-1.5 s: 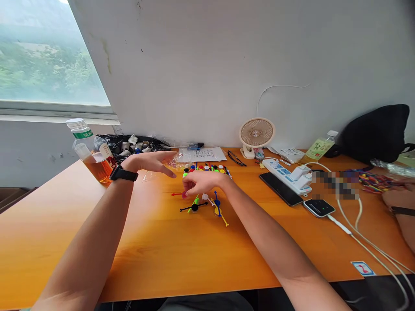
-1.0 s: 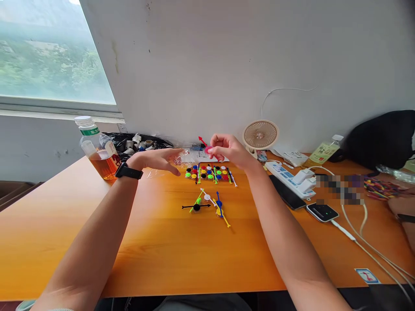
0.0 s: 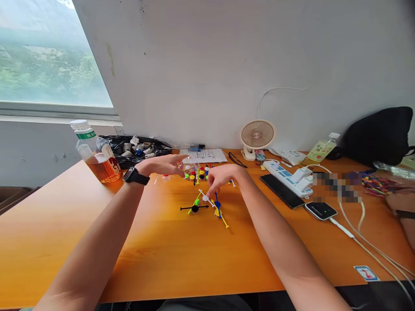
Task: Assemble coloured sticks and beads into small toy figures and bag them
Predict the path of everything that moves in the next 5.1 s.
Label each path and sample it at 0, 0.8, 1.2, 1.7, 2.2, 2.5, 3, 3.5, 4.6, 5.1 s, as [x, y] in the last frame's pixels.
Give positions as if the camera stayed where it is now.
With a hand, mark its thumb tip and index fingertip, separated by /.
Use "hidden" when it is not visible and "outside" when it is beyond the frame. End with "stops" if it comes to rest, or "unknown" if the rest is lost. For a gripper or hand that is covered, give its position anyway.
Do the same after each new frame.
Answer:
clear plastic bag: [174, 171] [179, 166] [185, 167] [187, 164] [172, 157] [173, 156] [172, 158] [171, 158] [190, 157] [193, 160]
red stick-and-bead toy: [165, 178] [166, 173] [171, 174] [171, 171] [161, 167] [161, 166] [161, 169] [160, 168] hidden hidden
white stick-and-bead toy: [206, 198] [213, 159] [199, 161] [192, 160] hidden hidden hidden hidden hidden hidden
green stick-and-bead toy: [196, 202] [196, 202] [196, 202] [196, 202] [196, 202] [193, 198] [186, 197] [193, 183] hidden [193, 165]
left hand: [185, 176]/[191, 157] [184, 170]/[193, 153] [189, 171]/[200, 154] [189, 170]/[200, 157] [179, 161]/[188, 148] [179, 162]/[188, 147] [180, 164]/[189, 150] [178, 164]/[188, 150] [193, 163]/[203, 141] [188, 155]/[203, 150]
right hand: [208, 200]/[217, 193] [215, 161]/[218, 162] [202, 157]/[203, 160] [199, 156]/[196, 154] [206, 175]/[204, 175] [198, 201]/[194, 196] [202, 197]/[201, 195] [199, 176]/[199, 176] [197, 140]/[195, 146] [199, 142]/[197, 132]

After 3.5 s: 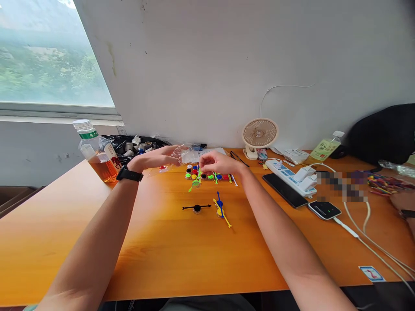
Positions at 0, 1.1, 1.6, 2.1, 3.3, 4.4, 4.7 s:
clear plastic bag: [172, 157] [192, 156] [195, 159] [169, 139] [192, 163] stops
green stick-and-bead toy: [196, 183] hidden [195, 164] [177, 147] [198, 174] stops
black stick-and-bead toy: [197, 208] [197, 208] [197, 208] [197, 208] [206, 147] hidden hidden
left hand: [180, 163]/[189, 149] [195, 162]/[204, 141] [190, 154]/[204, 150] [182, 148]/[182, 143] [197, 180]/[200, 172] [197, 183]/[198, 174] [195, 183]/[196, 175]
right hand: [201, 176]/[201, 175] [199, 140]/[196, 145] [201, 142]/[199, 131] [197, 181]/[197, 180] [209, 143]/[209, 148] [215, 198]/[221, 191] [215, 202]/[215, 196]

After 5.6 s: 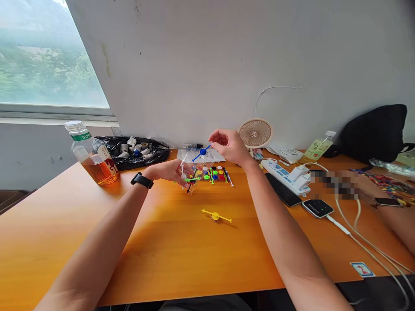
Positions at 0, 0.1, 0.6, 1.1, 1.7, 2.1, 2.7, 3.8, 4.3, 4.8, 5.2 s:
clear plastic bag: [189, 171] [189, 171] [191, 169] [188, 146] [185, 157] [185, 160] [190, 165] [192, 159] [192, 159] [197, 159] [198, 191]
white stick-and-bead toy: [184, 171] [183, 171] [181, 160] [178, 150] hidden hidden hidden hidden hidden hidden [193, 198]
green stick-and-bead toy: [191, 180] [191, 180] [193, 179] hidden hidden hidden hidden hidden hidden hidden [195, 204]
blue stick-and-bead toy: [203, 151] [202, 153] [190, 163] [186, 154] [186, 161] [187, 166] [194, 170] [195, 164] [195, 164] [201, 163] [203, 191]
yellow stick-and-bead toy: [215, 216] [215, 216] [215, 216] [215, 216] [216, 216] [200, 201] [201, 146] [199, 157] [199, 159] [206, 157] [207, 184]
left hand: [190, 188]/[191, 180] [189, 188]/[191, 180] [189, 188]/[193, 180] [188, 161]/[187, 152] [191, 170]/[190, 164] [191, 173]/[192, 167] [199, 178]/[199, 171] [198, 172]/[199, 166] [199, 173]/[199, 167] [205, 173]/[206, 169] [210, 195]/[208, 189]
right hand: [213, 145]/[211, 143] [211, 146]/[209, 145] [199, 156]/[195, 154] [202, 138]/[212, 138] [210, 224]/[205, 211] [195, 203]/[191, 197] [202, 137]/[205, 138] unknown

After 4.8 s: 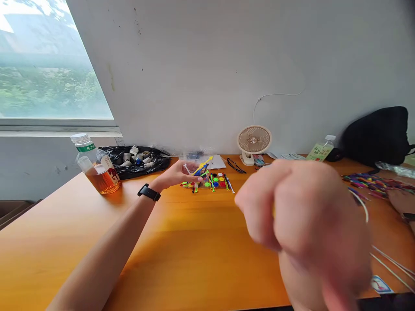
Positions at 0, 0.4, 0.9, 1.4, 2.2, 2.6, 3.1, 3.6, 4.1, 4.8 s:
clear plastic bag: [195, 168] [196, 200] [194, 202] [195, 208] [198, 220] [198, 223] [199, 229] [200, 230] [200, 227] [200, 221]
red stick-and-bead toy: hidden hidden hidden hidden hidden [195, 239] [193, 249] [194, 252] [195, 249] [194, 241]
white stick-and-bead toy: hidden [192, 207] hidden hidden hidden [193, 228] [194, 236] [195, 237] [196, 235] [195, 228]
green stick-and-bead toy: hidden [193, 213] [193, 216] [196, 221] [198, 226] [200, 229] [200, 239] [202, 239] [203, 237] [202, 230]
black stick-and-bead toy: hidden hidden hidden hidden [204, 230] [206, 231] [207, 240] [208, 240] [209, 237] [207, 233]
blue stick-and-bead toy: [198, 172] [201, 199] [200, 201] [202, 206] [199, 221] [201, 224] [202, 230] [203, 230] [204, 228] [202, 223]
yellow stick-and-bead toy: [202, 166] [204, 192] [198, 197] [200, 202] [201, 215] [204, 217] [204, 224] [205, 224] [206, 222] [205, 214]
left hand: [203, 181]/[204, 177] [208, 204]/[206, 198] [203, 209]/[201, 202] [206, 212]/[203, 206] [204, 207]/[205, 203] [196, 200]/[195, 201] [193, 197]/[193, 195] [193, 196]/[193, 192] [195, 199]/[193, 197] [190, 198]/[190, 193]
right hand: [303, 281]/[260, 212] [218, 187]/[219, 176] [213, 190]/[210, 188] [224, 193]/[225, 191] [205, 196]/[205, 190] [206, 196]/[206, 191] [201, 207]/[201, 193] [203, 199]/[204, 195] [205, 195]/[208, 196] [210, 196]/[210, 192]

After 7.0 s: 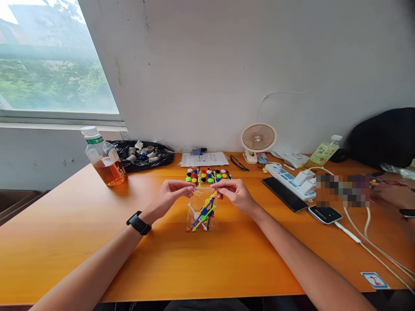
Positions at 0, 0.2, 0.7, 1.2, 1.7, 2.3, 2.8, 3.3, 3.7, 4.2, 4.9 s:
clear plastic bag: [202, 210] [202, 215] [207, 220] [207, 210] [206, 216] [199, 219] [170, 187] [151, 178] stops
red stick-and-bead toy: [196, 226] [195, 229] [197, 234] [197, 231] [198, 228] [191, 228] [165, 197] hidden hidden hidden hidden
green stick-and-bead toy: [203, 219] [202, 220] [205, 226] [206, 214] [206, 221] [198, 222] [173, 189] hidden hidden hidden hidden
black stick-and-bead toy: [207, 222] [207, 224] [209, 230] [211, 216] [210, 226] [203, 228] hidden hidden hidden hidden hidden
blue stick-and-bead toy: [204, 212] [203, 214] [207, 219] [207, 208] [208, 215] [202, 215] [174, 185] hidden hidden hidden [154, 176]
yellow stick-and-bead toy: [208, 203] [207, 205] [210, 211] [210, 201] [210, 210] [205, 210] [177, 181] hidden hidden hidden hidden
left hand: [194, 189]/[196, 188] [197, 192]/[195, 190] [201, 196]/[200, 192] [195, 189]/[196, 189] [201, 196]/[200, 190] [203, 196]/[203, 198] [172, 169]/[172, 170] [168, 183]/[167, 182] [174, 181]/[174, 181] [176, 184]/[177, 184] [185, 192]/[187, 192]
right hand: [216, 189]/[212, 189] [214, 189]/[209, 185] [207, 197]/[208, 200] [216, 189]/[212, 187] [207, 196]/[207, 197] [207, 197]/[208, 201] [227, 181]/[230, 183] [231, 200]/[240, 198] [231, 197]/[239, 196] [231, 200]/[240, 197] [243, 212]/[228, 195]

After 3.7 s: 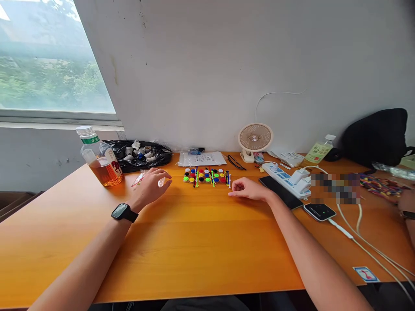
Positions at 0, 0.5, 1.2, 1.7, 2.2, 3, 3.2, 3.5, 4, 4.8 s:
green round bead: [185, 179] [185, 179] [185, 179] [185, 179] [185, 179] [185, 179] [185, 179] [185, 179] [188, 188] [193, 205]
left hand: [171, 181]/[171, 180] [173, 184]/[174, 184] [182, 191]/[184, 192] [209, 232]/[220, 216] [201, 211]/[200, 212] [175, 179]/[176, 177] [169, 175]/[167, 163] [179, 184]/[178, 178] [187, 192]/[191, 181] [194, 201]/[196, 202]
right hand: [228, 195]/[235, 195] [228, 198]/[237, 196] [239, 210]/[225, 193] [229, 197]/[225, 193] [228, 189]/[227, 189] [226, 186]/[226, 189] [227, 186]/[227, 188] [226, 183]/[224, 184] [199, 210]/[194, 195] [198, 214]/[197, 198]

